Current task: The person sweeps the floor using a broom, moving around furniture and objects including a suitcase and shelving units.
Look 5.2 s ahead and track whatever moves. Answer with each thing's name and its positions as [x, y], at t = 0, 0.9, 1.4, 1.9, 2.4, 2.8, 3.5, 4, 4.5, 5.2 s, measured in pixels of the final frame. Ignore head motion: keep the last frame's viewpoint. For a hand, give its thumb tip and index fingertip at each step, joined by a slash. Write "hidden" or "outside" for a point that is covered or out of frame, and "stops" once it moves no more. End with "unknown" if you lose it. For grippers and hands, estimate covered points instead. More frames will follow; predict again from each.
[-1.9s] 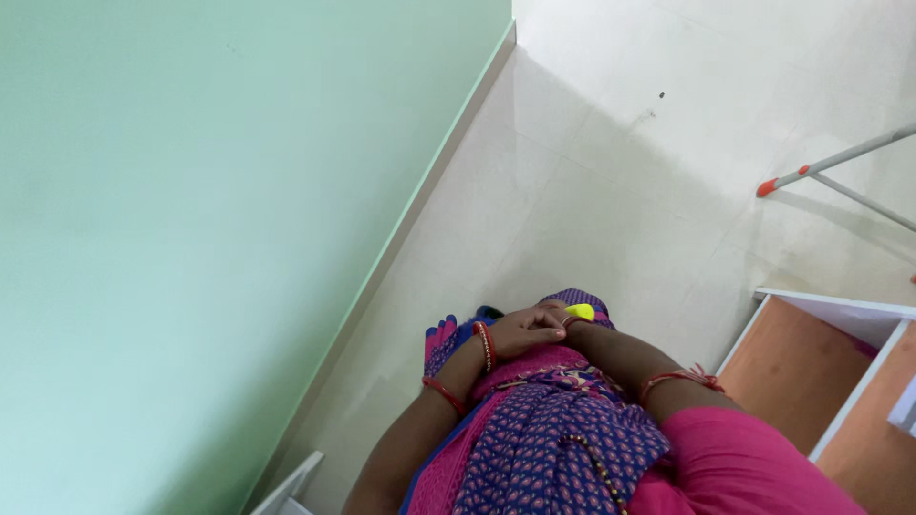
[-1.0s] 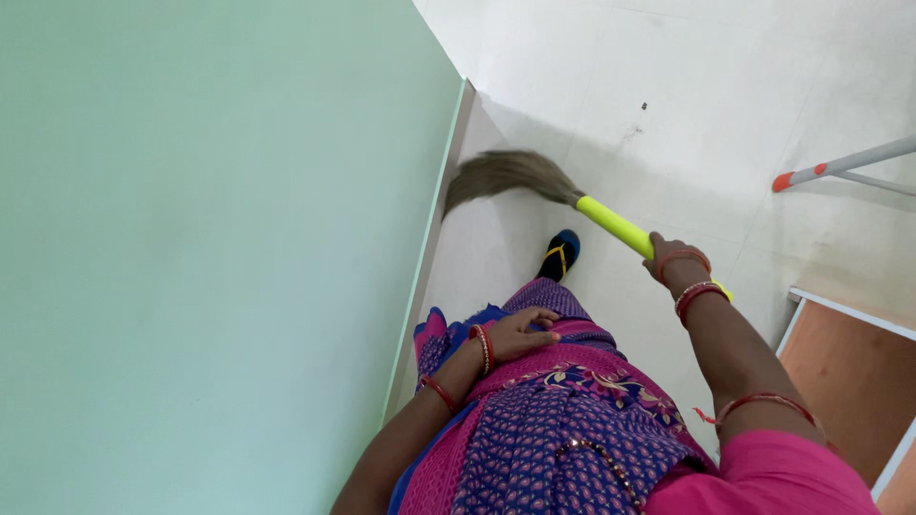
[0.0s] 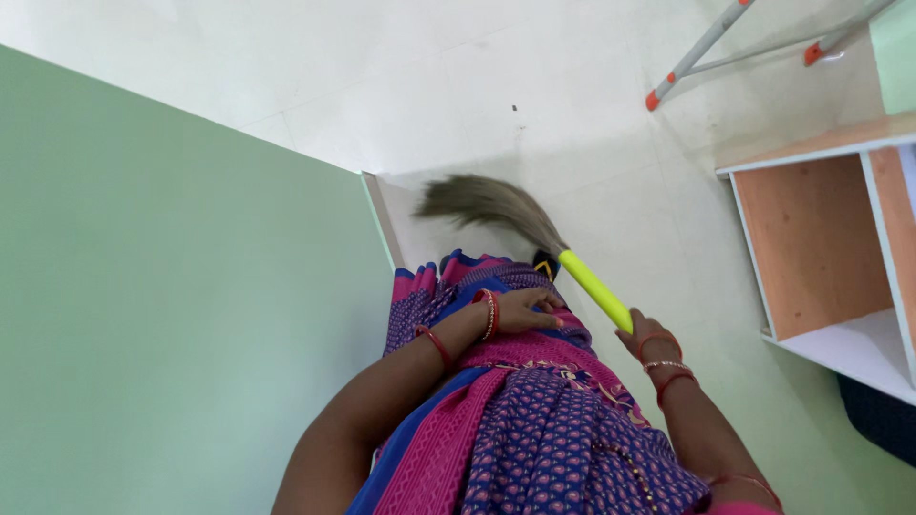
grass broom with yellow handle: [564, 255] [651, 413] [601, 460] [560, 273] [561, 216] [646, 374] [758, 291] [750, 278] [682, 275] [765, 188]
left hand: [561, 325]/[561, 306] [603, 471]/[599, 438] [585, 445]/[577, 416] [543, 361]/[539, 340] [548, 335]/[548, 321] [587, 352]/[580, 334] [647, 353]/[626, 335] [657, 350]/[633, 333] [660, 346]/[642, 329] [690, 282]/[681, 271]
right hand: [615, 330]/[630, 314] outside [542, 512]/[544, 513] [522, 357]/[528, 356] [552, 340]/[570, 321] [564, 417]/[572, 419] [688, 312]/[686, 315] [695, 336]/[708, 334] [653, 373]/[662, 358] [709, 288]/[709, 287]

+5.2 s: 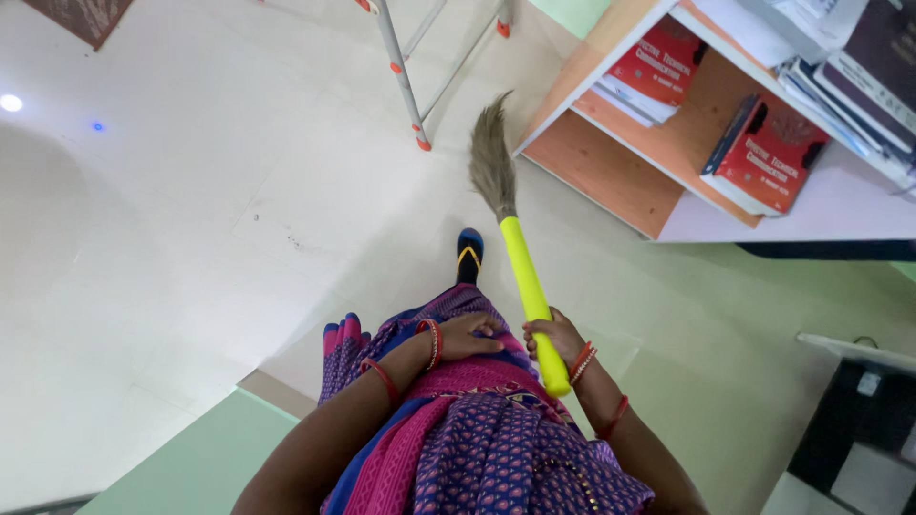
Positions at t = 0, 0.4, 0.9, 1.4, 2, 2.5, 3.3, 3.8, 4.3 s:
grass broom with yellow handle: [508, 217] [546, 95] [521, 153] [456, 268] [487, 286] [532, 284] [305, 311] [456, 344] [364, 375]
left hand: [500, 347]/[499, 327] [529, 275]/[522, 266] [531, 259]/[522, 255] [503, 353]/[500, 337] [534, 397]/[529, 371] [537, 378]/[524, 353] [439, 401]/[424, 365] [428, 430]/[435, 397] [410, 441]/[415, 418]
right hand: [527, 323]/[531, 317] [530, 175]/[535, 176] [560, 239]/[562, 211] [504, 350]/[507, 322] [562, 408]/[560, 357] [577, 361]/[574, 337] [402, 364]/[391, 330] [514, 463]/[514, 440] [422, 439]/[419, 436]

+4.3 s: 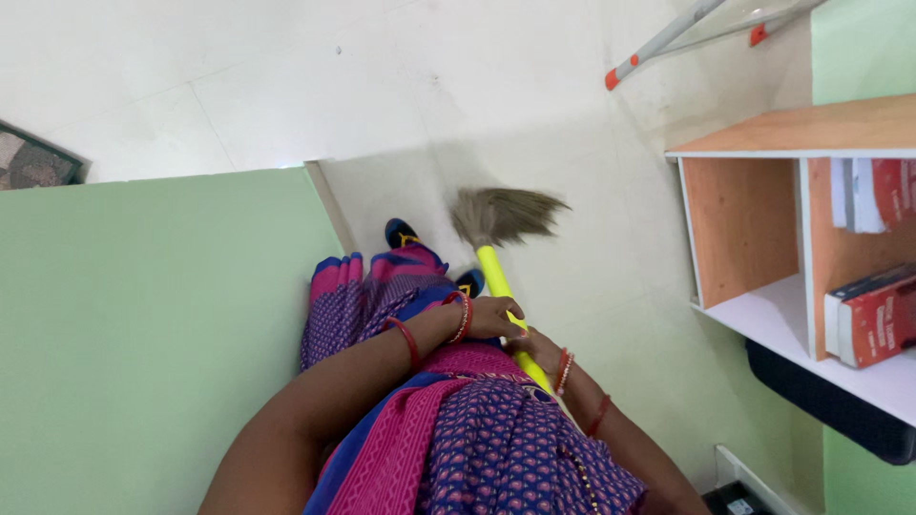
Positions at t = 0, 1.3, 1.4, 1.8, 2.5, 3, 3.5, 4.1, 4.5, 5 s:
grass broom with yellow handle: [485, 249] [580, 32] [562, 11] outside outside outside outside outside outside outside
left hand: [522, 338]/[516, 319] [606, 163]/[577, 146] [614, 146]/[574, 127] [614, 97]/[570, 81] [648, 20]/outside outside/[619, 7] outside outside outside outside
right hand: [510, 340]/[499, 333] [567, 135]/[565, 139] [565, 127]/[570, 124] [557, 74]/[555, 52] [615, 12]/[611, 20] outside outside outside outside outside

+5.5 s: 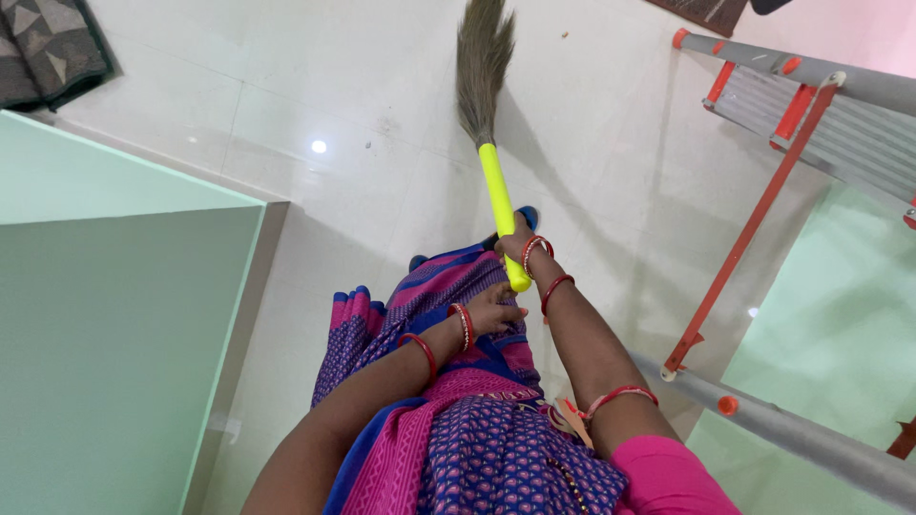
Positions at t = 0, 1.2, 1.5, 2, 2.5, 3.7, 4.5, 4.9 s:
grass broom with yellow handle: [485, 145] [591, 190] [563, 91] [434, 62] [514, 127] [353, 38] [568, 46] outside
left hand: [525, 315]/[517, 286] [572, 277]/[552, 243] [572, 217]/[545, 179] [531, 189]/[489, 174] [505, 266]/[488, 255] [432, 194]/[394, 172] [574, 133]/[566, 140] [552, 86]/[513, 91]
right hand: [500, 250]/[507, 221] [555, 238]/[554, 243] [541, 182]/[542, 186] [485, 167]/[492, 153] [486, 245]/[500, 230] [400, 174]/[409, 144] [536, 124]/[537, 130] [497, 73]/[501, 68]

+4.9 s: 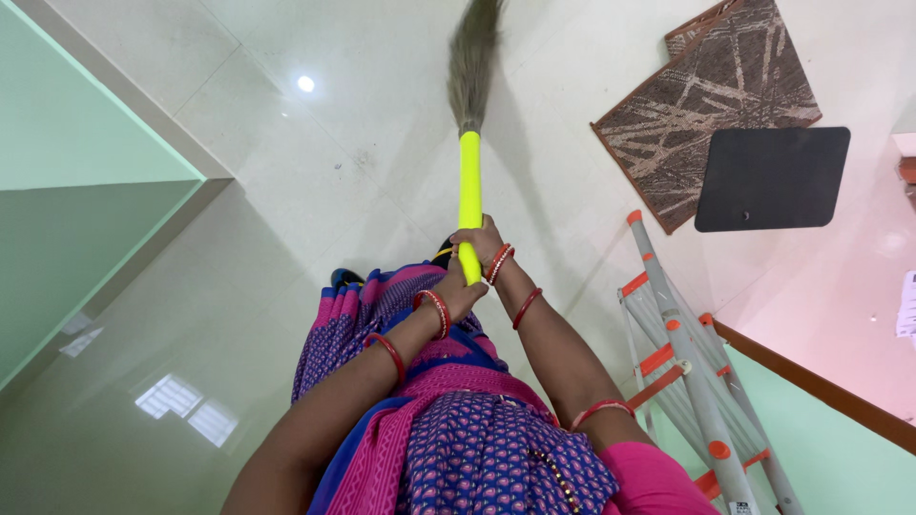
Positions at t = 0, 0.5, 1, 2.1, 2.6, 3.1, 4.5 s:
grass broom with yellow handle: [469, 132] [559, 158] [512, 134] [433, 291] [443, 130] [370, 3] [278, 311]
left hand: [483, 287]/[458, 259] [506, 299]/[499, 272] [508, 223]/[490, 216] [515, 193]/[532, 195] [545, 75]/[550, 80] [535, 105]/[520, 112] [408, 290]/[417, 281]
right hand: [453, 237]/[460, 229] [500, 245]/[516, 237] [484, 195]/[484, 198] [503, 230]/[470, 207] [539, 112]/[527, 94] [460, 42]/[469, 32] [374, 285]/[348, 254]

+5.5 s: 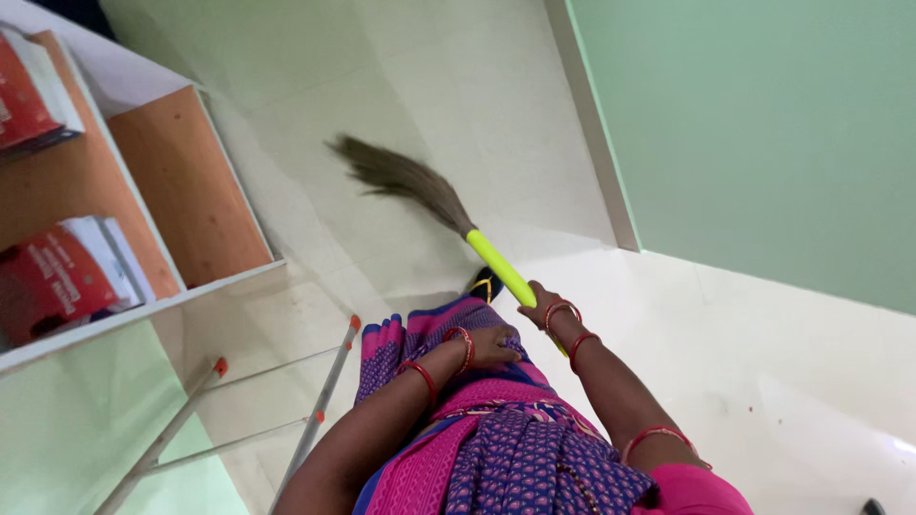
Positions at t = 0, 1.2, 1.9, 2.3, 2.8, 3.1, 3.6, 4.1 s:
grass broom with yellow handle: [471, 233] [583, 376] [689, 442] [714, 393] [728, 374] [791, 326] [827, 370] [774, 381]
left hand: [517, 360]/[512, 339] [539, 439]/[542, 412] [626, 486]/[613, 448] [660, 485]/[649, 452] [672, 437]/[659, 412] [710, 435]/[689, 407] [775, 466]/[743, 430] [786, 492]/[755, 454]
right hand: [518, 311]/[529, 287] [527, 439]/[543, 443] [630, 498]/[638, 499] [638, 461]/[657, 460] [660, 411]/[664, 417] [717, 382]/[723, 383] [779, 416]/[764, 413] [728, 467]/[729, 457]

